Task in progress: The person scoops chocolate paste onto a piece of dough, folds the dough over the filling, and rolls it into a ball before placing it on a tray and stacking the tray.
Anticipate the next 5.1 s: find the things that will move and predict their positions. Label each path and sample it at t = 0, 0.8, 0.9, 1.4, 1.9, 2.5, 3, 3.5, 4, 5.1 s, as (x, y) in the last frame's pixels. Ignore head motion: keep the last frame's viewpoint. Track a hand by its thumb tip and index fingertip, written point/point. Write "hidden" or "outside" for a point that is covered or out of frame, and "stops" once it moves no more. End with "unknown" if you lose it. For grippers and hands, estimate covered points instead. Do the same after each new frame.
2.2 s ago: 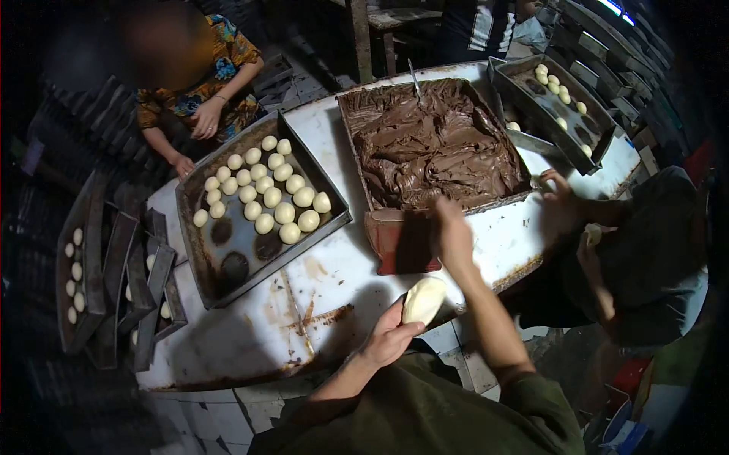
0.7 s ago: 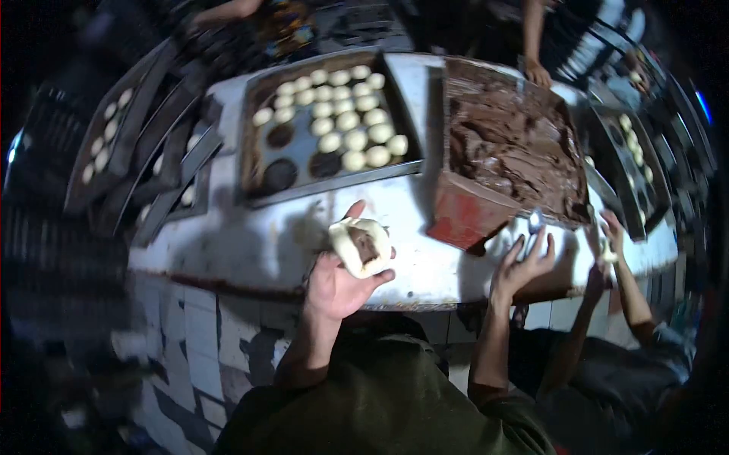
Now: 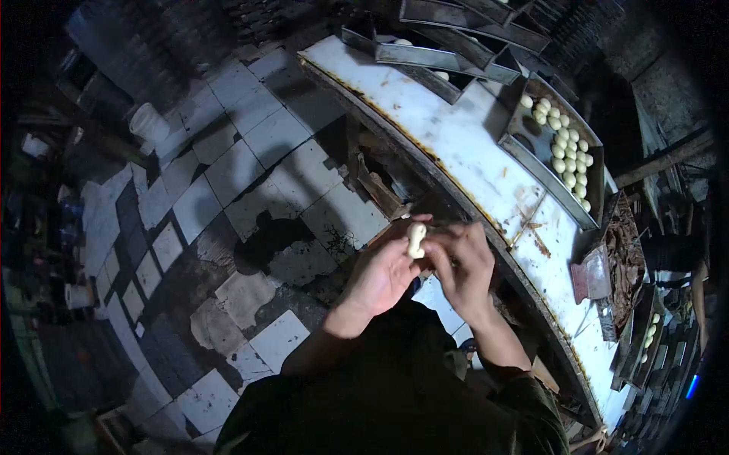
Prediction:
pale dough ball: (416, 239) (459, 112) (470, 109) (390, 72) (284, 43) (389, 16) outside outside outside hidden
left hand: (407, 232)/(421, 214) (449, 99)/(455, 92) (458, 102)/(464, 96) (380, 65)/(384, 60) (288, 28)/(302, 25) (382, 8)/(395, 16) outside outside outside (473, 75)/(484, 90)
right hand: (427, 244)/(435, 231) (459, 132)/(470, 118) (469, 115)/(480, 107) (393, 61)/(401, 59) (295, 43)/(304, 38) (386, 15)/(402, 10) outside outside outside (545, 110)/(552, 106)

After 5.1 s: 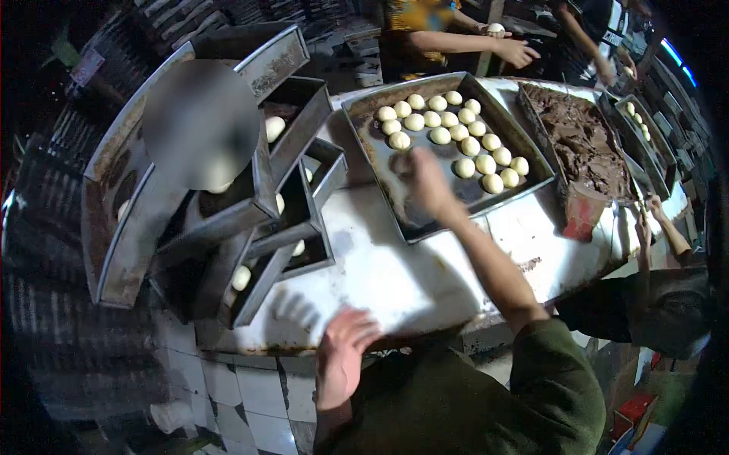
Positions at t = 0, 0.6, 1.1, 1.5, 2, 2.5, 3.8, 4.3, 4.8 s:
metal spoon: hidden hidden hidden (651, 205) (604, 186) (622, 212) hidden hidden hidden
pale dough ball: hidden (488, 375) (560, 265) (617, 246) (608, 186) (590, 238) (309, 405) (247, 386) (194, 414)
left hand: (333, 338)/(353, 306) (469, 373)/(492, 355) (566, 268)/(559, 250) (618, 252)/(618, 241) (604, 181)/(605, 176) (593, 238)/(569, 200) (311, 407)/(284, 384) (228, 384)/(223, 363) (179, 409)/(188, 403)
right hand: (409, 173)/(409, 159) (544, 299)/(552, 290) (609, 228)/(611, 220) (631, 176)/(631, 175) (608, 204)/(612, 185) (618, 219)/(625, 209) (306, 393)/(310, 389) (261, 396)/(257, 389) (211, 425)/(198, 422)

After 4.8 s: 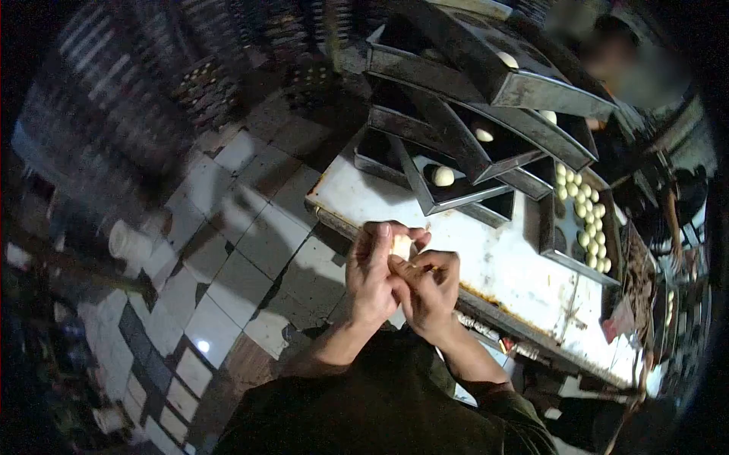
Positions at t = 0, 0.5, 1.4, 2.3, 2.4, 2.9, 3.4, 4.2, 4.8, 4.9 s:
metal spoon: hidden hidden hidden (628, 348) (628, 348) (628, 348) (628, 348) (626, 332) (625, 317) (621, 320)
pale dough ball: (400, 247) (489, 235) (540, 75) hidden hidden hidden hidden hidden hidden hidden
pale dough ball: hidden hidden hidden hidden (622, 273) (614, 267) (606, 357) (651, 344) (657, 316) (655, 317)
left hand: (382, 227)/(404, 230) (491, 197)/(500, 212) (421, 225)/(457, 206) (575, 282)/(575, 283) (592, 286)/(589, 286) (590, 310)/(588, 308) (600, 341)/(602, 344) (645, 349)/(645, 340) (651, 310)/(650, 308) (647, 312)/(648, 307)
right hand: (391, 275)/(399, 260) (507, 185)/(536, 180) (541, 49)/(544, 48) (602, 260)/(602, 259) (613, 273)/(613, 268) (603, 268)/(604, 267) (624, 334)/(622, 332) (651, 322)/(650, 320) (639, 329)/(648, 321) (633, 336)/(642, 326)

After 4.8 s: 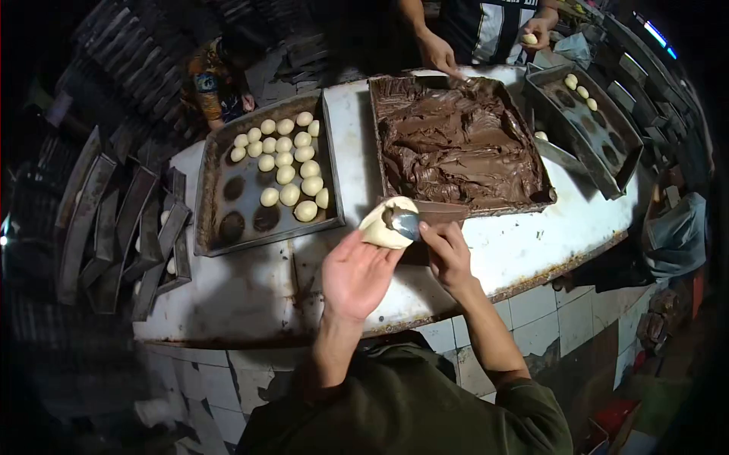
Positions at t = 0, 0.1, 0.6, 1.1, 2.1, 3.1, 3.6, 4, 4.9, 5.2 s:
metal spoon: (410, 226) (435, 220) (496, 235) stops
pale dough ball: (388, 223) (375, 233) (267, 389) (184, 430) (110, 366) (108, 349) (89, 327) (56, 236) (67, 241) (67, 241)
pale dough ball: hidden hidden hidden hidden hidden hidden hidden hidden (230, 207) (252, 237)
left hand: (357, 227)/(385, 208) (340, 243)/(366, 217) (258, 391)/(263, 336) (185, 430)/(180, 418) (107, 366)/(104, 358) (101, 350)/(106, 342) (85, 342)/(93, 318) (81, 353)/(90, 336) (141, 331)/(151, 322) (154, 331)/(165, 322)
right hand: (430, 240)/(422, 221) (452, 243)/(445, 221) (291, 333)/(291, 337) (186, 433)/(186, 427) (116, 368)/(116, 364) (111, 355)/(109, 351) (90, 335)/(77, 327) (55, 246)/(53, 235) (222, 181)/(230, 182) (248, 209)/(252, 198)

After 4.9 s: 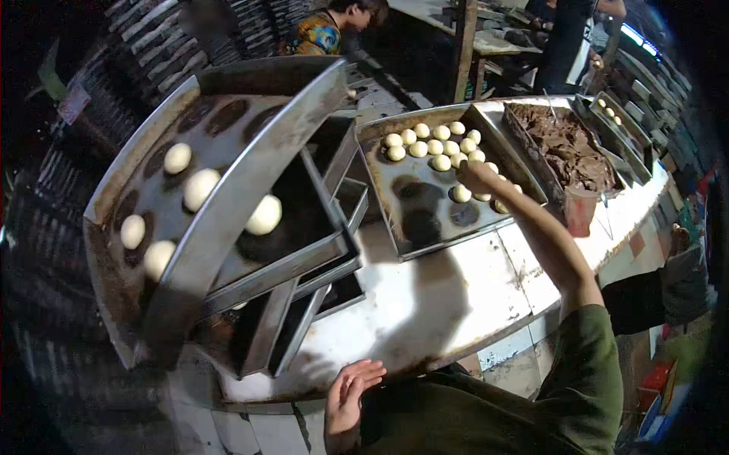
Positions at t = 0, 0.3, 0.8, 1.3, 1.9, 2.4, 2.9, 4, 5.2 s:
metal spoon: (603, 214) (603, 214) (603, 214) (603, 214) (602, 173) (589, 187) (606, 215) stops
pale dough ball: (461, 193) (489, 223) (527, 268) (554, 305) (596, 243) (563, 193) (564, 255) (389, 422) (217, 404)
left hand: (361, 379)/(370, 360) (421, 361)/(420, 344) (499, 374)/(498, 356) (596, 307)/(596, 289) (625, 229)/(621, 218) (600, 173)/(601, 168) (610, 236)/(593, 216) outside (164, 430)/(170, 415)
right hand: (459, 165)/(460, 168) (449, 203)/(451, 193) (519, 387)/(513, 378) (607, 219)/(615, 213) (613, 172)/(610, 169) (609, 192)/(610, 175) (603, 214)/(602, 207) outside (167, 425)/(164, 418)

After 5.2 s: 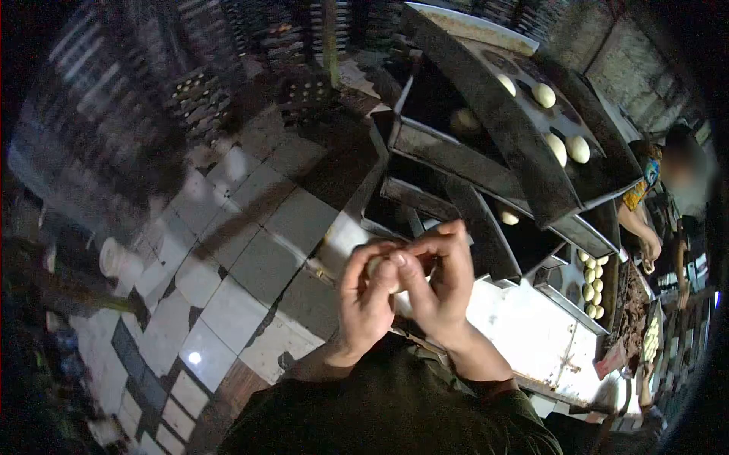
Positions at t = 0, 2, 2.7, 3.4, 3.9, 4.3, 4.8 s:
metal spoon: (616, 380) (616, 380) (616, 380) (626, 375) (638, 343) (639, 361) (632, 384)
pale dough ball: (385, 273) (538, 85) (538, 85) hidden hidden hidden hidden
pale dough ball: hidden hidden hidden (610, 383) (627, 368) (642, 357) (609, 398)
left hand: (379, 263)/(395, 250) (491, 355)/(498, 339) (543, 421)/(548, 406) (610, 386)/(612, 379) (630, 365)/(627, 362) (643, 354)/(642, 352) (612, 399)/(613, 377)
right hand: (393, 260)/(414, 251) (597, 267)/(599, 269) (579, 400)/(574, 398) (623, 380)/(630, 375) (637, 352)/(637, 348) (631, 369)/(638, 362) (621, 380)/(623, 378)

